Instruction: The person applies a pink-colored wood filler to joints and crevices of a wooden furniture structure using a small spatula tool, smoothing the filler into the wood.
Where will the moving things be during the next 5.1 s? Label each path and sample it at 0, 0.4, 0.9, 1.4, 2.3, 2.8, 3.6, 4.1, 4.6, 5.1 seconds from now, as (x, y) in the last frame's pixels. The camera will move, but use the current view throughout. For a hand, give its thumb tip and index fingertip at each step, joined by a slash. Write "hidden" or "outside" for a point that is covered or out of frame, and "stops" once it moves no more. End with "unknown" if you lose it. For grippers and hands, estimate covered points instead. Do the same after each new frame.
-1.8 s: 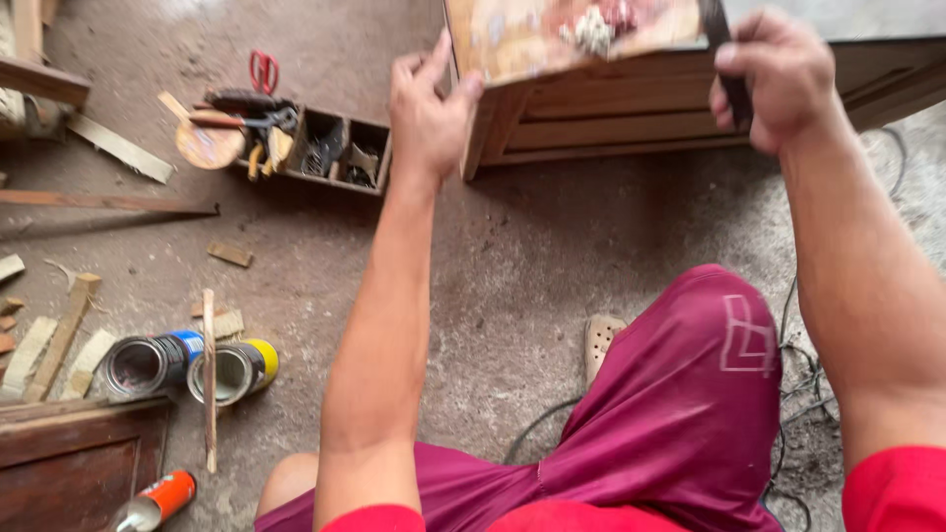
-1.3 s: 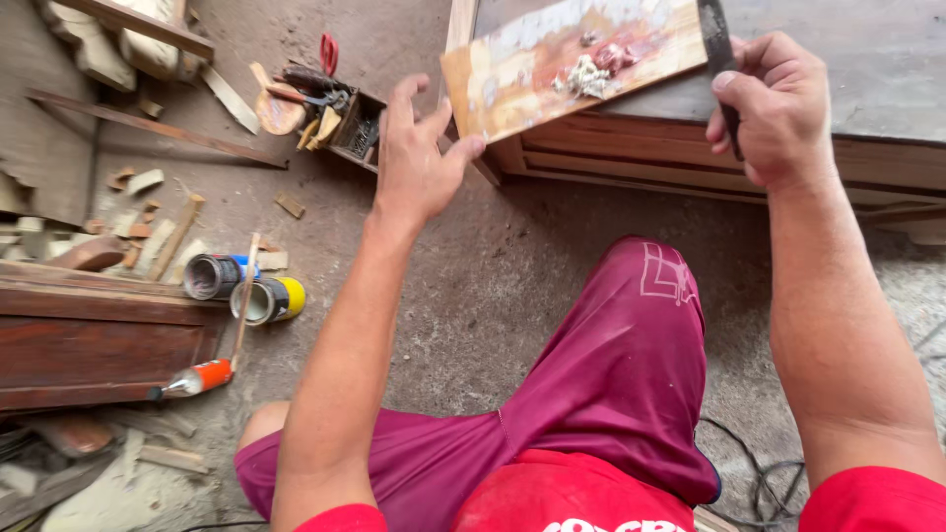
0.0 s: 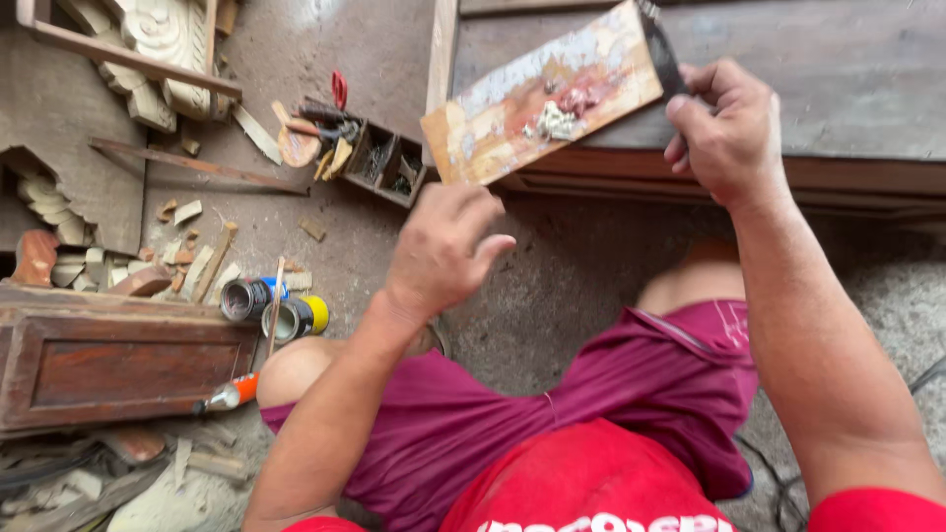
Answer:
stained wooden mixing board: (542, 96) (533, 105) (523, 110) (533, 103) (536, 95) (538, 104) (539, 89) (533, 89) (531, 105) (538, 96)
small metal spatula: (668, 71) (650, 113) (566, 178) (588, 171) (627, 137) (559, 169) (587, 158) (582, 139) (593, 116) (602, 113)
left hand: (507, 247)/(493, 210) (484, 197)/(455, 136) (488, 199)/(457, 144) (483, 204)/(461, 142) (485, 206)/(467, 150) (495, 214)/(475, 150) (491, 203)/(473, 142) (489, 199)/(471, 141) (491, 205)/(471, 145) (490, 207)/(468, 147)
right hand: (674, 99)/(672, 90) (668, 136)/(669, 125) (584, 204)/(578, 169) (616, 201)/(609, 168) (650, 170)/(644, 127) (576, 197)/(569, 160) (623, 180)/(585, 156) (608, 173)/(587, 153) (621, 126)/(595, 123) (629, 120)/(598, 115)

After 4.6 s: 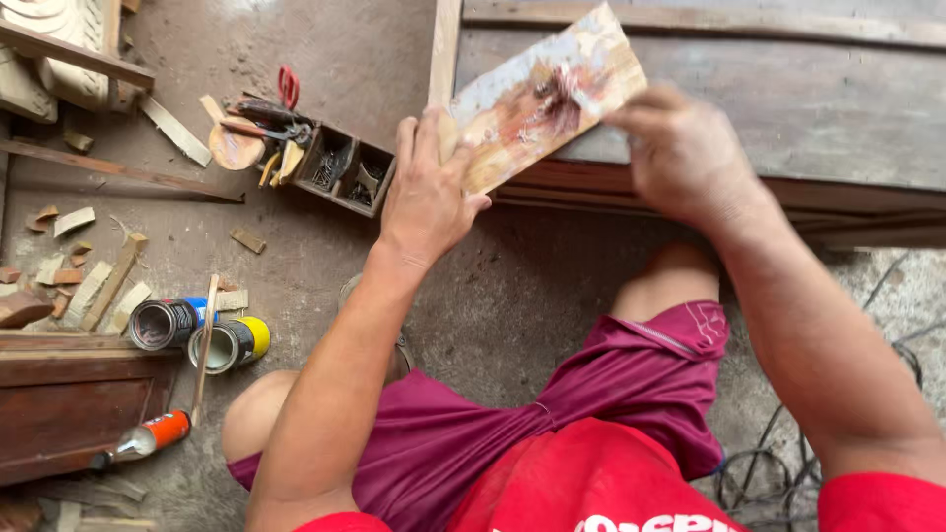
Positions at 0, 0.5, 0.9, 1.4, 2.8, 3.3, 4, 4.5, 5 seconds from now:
small metal spatula: (606, 112) (616, 110) (592, 120) (590, 142) (576, 145) (581, 127) (565, 144) (574, 125) (567, 133)
left hand: (489, 198)/(474, 134) (487, 200)/(468, 137) (485, 200)/(470, 138) (483, 203)/(465, 142) (480, 193)/(459, 135) (481, 195)/(461, 134) (477, 195)/(458, 135) (484, 195)/(463, 130) (476, 204)/(456, 143)
right hand: (633, 124)/(607, 119) (643, 119)/(612, 112) (626, 141)/(598, 126) (624, 153)/(591, 141) (607, 170)/(585, 158) (612, 151)/(584, 138) (606, 181)/(574, 157) (612, 150)/(577, 130) (607, 137)/(578, 137)

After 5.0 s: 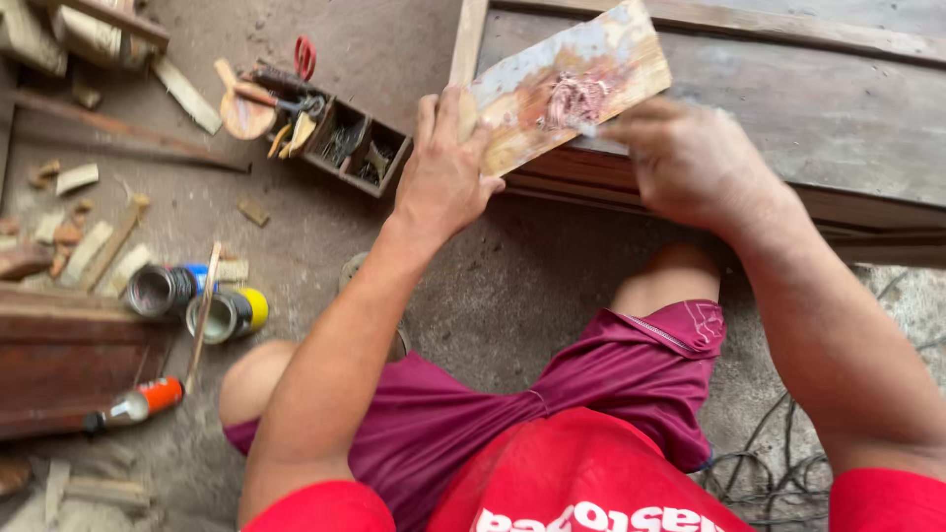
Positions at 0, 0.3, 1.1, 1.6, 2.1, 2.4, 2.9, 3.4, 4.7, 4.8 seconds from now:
stained wooden mixing board: (560, 87) (561, 93) (567, 91) (554, 87) (560, 85) (553, 84) (566, 93) (560, 104) (555, 111) (549, 108)
small metal spatula: (597, 132) (601, 141) (601, 129) (619, 134) (589, 137) (590, 131) (607, 139) (598, 135) (598, 155) (603, 158)
right hand: (637, 138)/(607, 137) (649, 160)/(609, 144) (641, 154)/(605, 136) (640, 138)/(604, 123) (628, 166)/(595, 147) (632, 154)/(593, 141) (661, 164)/(624, 149) (640, 162)/(605, 141) (634, 178)/(603, 165) (639, 177)/(610, 161)

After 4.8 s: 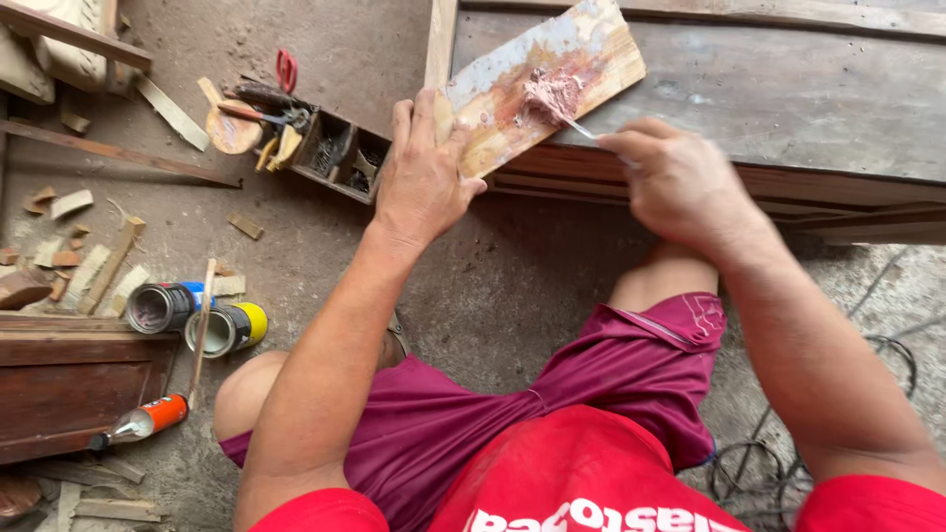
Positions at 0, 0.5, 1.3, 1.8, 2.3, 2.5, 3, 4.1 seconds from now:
small metal spatula: (594, 137) (588, 151) (593, 118) (569, 122) (575, 108) (582, 113) (575, 115) (582, 149)
right hand: (633, 155)/(602, 140) (606, 180)/(598, 144) (611, 142)/(595, 118) (583, 147)/(575, 114) (595, 130)/(580, 100) (627, 132)/(598, 117) (600, 136)/(584, 115) (612, 191)/(587, 152)

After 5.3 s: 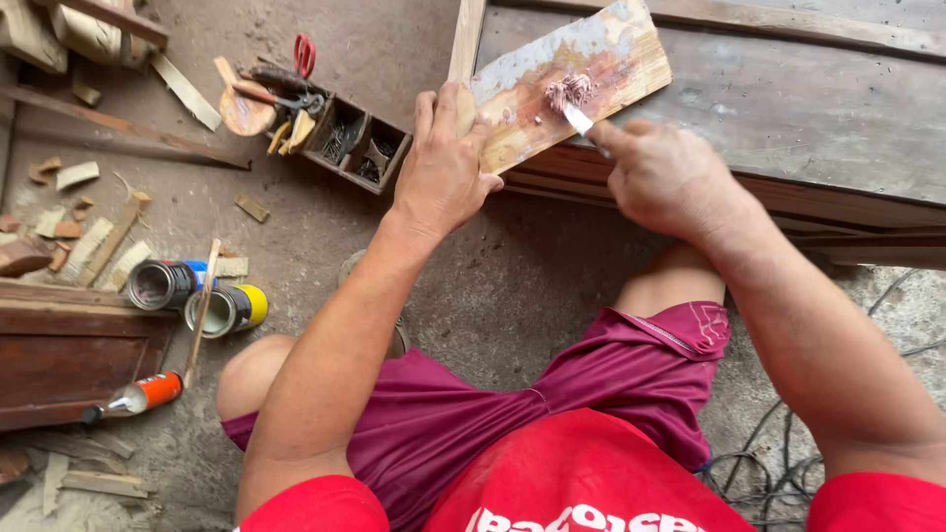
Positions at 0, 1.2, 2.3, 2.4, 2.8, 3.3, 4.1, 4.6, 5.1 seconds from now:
stained wooden mixing board: (560, 86) (566, 81) (557, 81) (552, 96) (559, 89) (547, 83) (538, 86) (527, 98) (555, 90)
small metal spatula: (585, 127) (576, 117) (598, 128) (600, 115) (590, 121) (601, 128) (609, 153) (580, 167) (586, 168)
left hand: (499, 191)/(483, 124) (499, 189)/(484, 122) (495, 193)/(479, 126) (495, 190)/(481, 127) (496, 193)/(480, 126) (487, 198)/(473, 135) (485, 187)/(471, 118) (474, 190)/(461, 120) (480, 186)/(465, 100)
right hand: (625, 164)/(592, 124) (618, 149)/(582, 113) (638, 145)/(586, 124) (641, 139)/(599, 106) (623, 159)/(592, 122) (646, 147)/(608, 127) (626, 172)/(619, 135) (597, 197)/(596, 163) (593, 207)/(600, 163)

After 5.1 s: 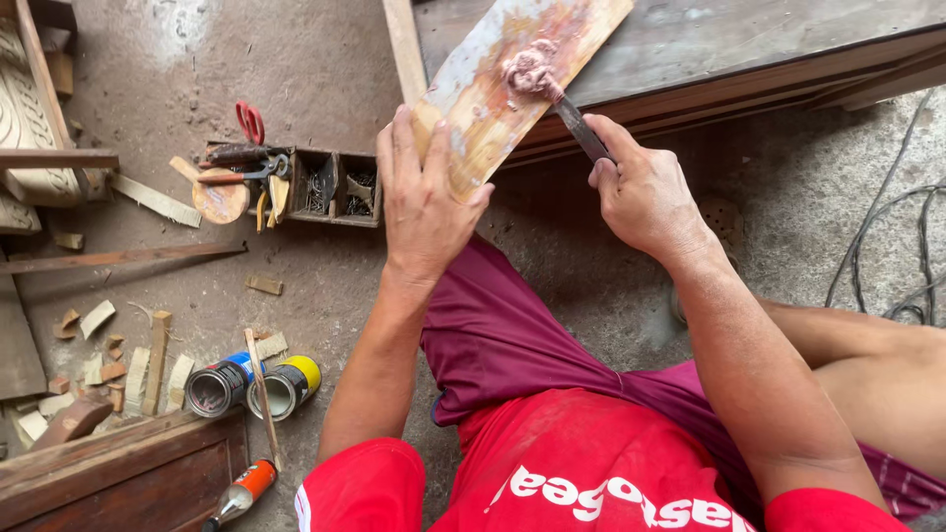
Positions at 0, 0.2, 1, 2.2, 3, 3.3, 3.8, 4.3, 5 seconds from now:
stained wooden mixing board: (517, 71) (560, 77) (584, 58) (584, 63) (581, 63) (583, 59) (580, 62) (565, 84) (570, 58)
small metal spatula: (579, 129) (644, 110) (591, 129) (629, 108) (608, 114) (623, 112) (622, 105) (619, 82) (610, 81)
left hand: (486, 194)/(438, 122) (513, 183)/(469, 109) (530, 170)/(493, 90) (529, 175)/(496, 94) (526, 180)/(492, 101) (527, 169)/(491, 91) (522, 182)/(490, 107) (521, 184)/(492, 113) (524, 176)/(485, 103)
right hand: (603, 162)/(591, 118) (674, 136)/(657, 102) (616, 156)/(605, 115) (656, 124)/(638, 92) (644, 130)/(619, 105) (643, 151)/(628, 123) (668, 128)/(639, 112) (662, 92)/(629, 87) (640, 97)/(608, 89)

